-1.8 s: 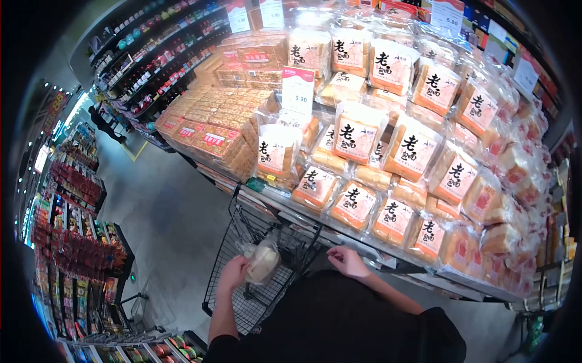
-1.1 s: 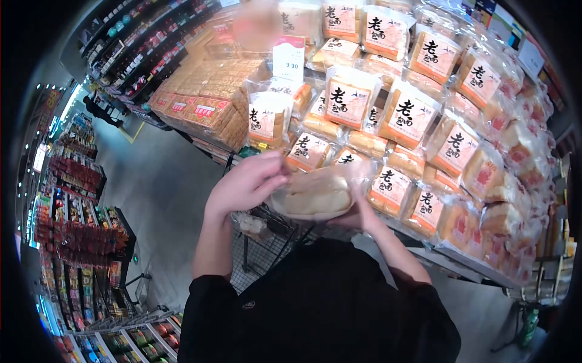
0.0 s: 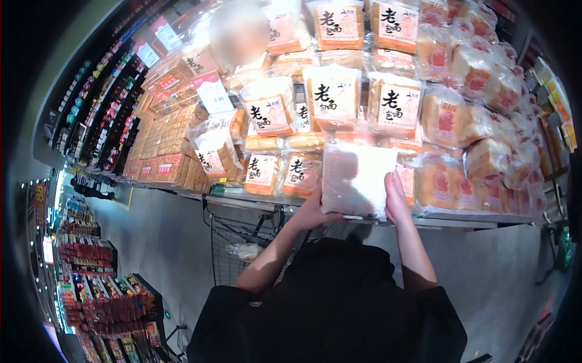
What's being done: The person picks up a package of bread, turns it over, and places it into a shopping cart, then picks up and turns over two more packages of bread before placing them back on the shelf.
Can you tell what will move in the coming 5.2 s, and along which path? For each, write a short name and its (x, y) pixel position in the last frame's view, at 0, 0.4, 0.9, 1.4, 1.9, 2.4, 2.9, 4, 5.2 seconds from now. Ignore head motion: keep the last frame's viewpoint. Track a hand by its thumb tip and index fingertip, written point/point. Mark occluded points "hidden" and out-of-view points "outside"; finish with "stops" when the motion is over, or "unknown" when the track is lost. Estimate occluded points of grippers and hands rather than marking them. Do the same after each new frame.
bread in clear bag with orange and white label: (358, 179) (369, 170) (378, 172) (381, 173) (381, 169) (380, 167) (377, 166) (371, 167) (376, 169)
left hand: (342, 216)/(333, 176) (346, 208)/(343, 177) (352, 212)/(350, 182) (352, 210)/(353, 178) (351, 207)/(352, 175) (347, 203)/(350, 172) (350, 202)/(347, 168) (347, 204)/(344, 170) (360, 205)/(353, 169)
right hand: (386, 172)/(383, 160) (400, 194)/(407, 158) (402, 212)/(416, 168) (408, 215)/(420, 173) (400, 216)/(418, 175) (400, 211)/(415, 174) (397, 209)/(411, 171) (391, 202)/(400, 172) (395, 196)/(399, 174)

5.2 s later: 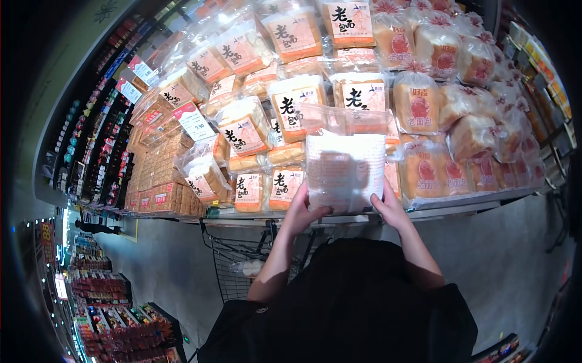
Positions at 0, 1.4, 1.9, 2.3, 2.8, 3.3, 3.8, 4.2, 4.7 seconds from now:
bread in clear bag with orange and white label: (345, 171) (339, 171) (351, 178) (330, 202) (299, 194) (252, 174) (263, 178) (274, 174) (275, 174)
left hand: (332, 209)/(322, 175) (323, 211)/(315, 179) (322, 219)/(308, 183) (318, 198)/(335, 194) (276, 201)/(297, 190) (240, 184)/(229, 176) (261, 193)/(248, 176) (271, 190)/(252, 167) (274, 189)/(246, 171)
right hand: (369, 195)/(373, 171) (366, 191)/(370, 166) (375, 177)/(361, 171) (343, 192)/(335, 185) (324, 189)/(315, 181) (261, 185)/(272, 158) (272, 184)/(280, 160) (285, 177)/(294, 156) (282, 191)/(292, 157)

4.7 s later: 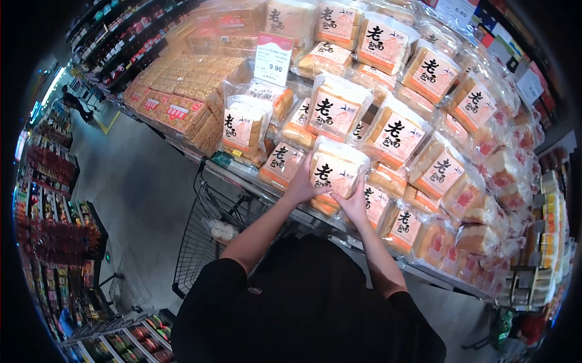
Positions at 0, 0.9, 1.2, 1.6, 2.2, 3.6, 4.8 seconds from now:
left hand: (330, 189)/(311, 151) (306, 188)/(296, 170) (248, 203)/(247, 201) (226, 223)/(226, 223) (245, 233)/(244, 228) (241, 232)/(240, 231) (186, 225)/(189, 222)
right hand: (334, 194)/(362, 170) (340, 203)/(363, 186) (329, 221)/(329, 217) (289, 231)/(287, 225) (287, 235)/(287, 228) (295, 243)/(298, 236) (283, 245)/(281, 238)

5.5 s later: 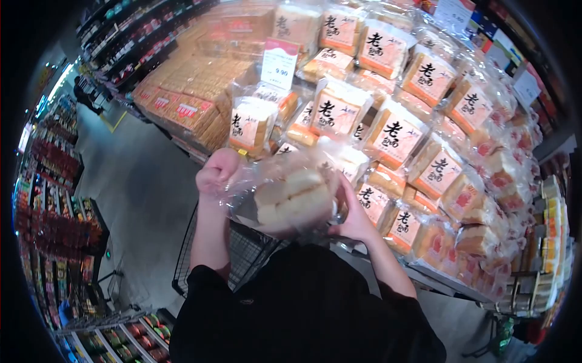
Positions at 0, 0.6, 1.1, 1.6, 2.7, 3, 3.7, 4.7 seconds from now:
bread in clear bag with orange and white label: (286, 195) (362, 210) (389, 207) (391, 214) stops
left hand: (218, 176)/(221, 176) (327, 128)/(342, 132) (363, 232)/(362, 192) (368, 244)/(370, 204) (370, 242)/(371, 205) unknown
right hand: (323, 232)/(337, 173) (395, 229)/(388, 207) (412, 225)/(410, 210) (414, 229)/(411, 215) (405, 248)/(413, 220) (407, 246)/(416, 219) stops

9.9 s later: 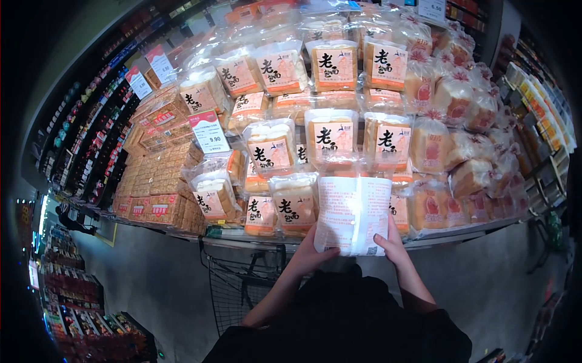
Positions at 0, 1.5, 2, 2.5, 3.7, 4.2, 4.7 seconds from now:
bread in clear bag with orange and white label: (353, 214) (372, 226) (378, 201) (362, 200) stops
left hand: (338, 250)/(330, 222) (324, 244)/(355, 245) (345, 221)/(340, 202) (355, 215)/(341, 195) (362, 212)/(344, 194) (362, 213)/(345, 193) (277, 259)/(274, 256)
right hand: (373, 236)/(380, 206) (379, 221)/(363, 213) (392, 212)/(401, 187) (371, 206)/(383, 182) (380, 209)/(392, 193) (375, 209)/(389, 193) (397, 236)/(395, 240)

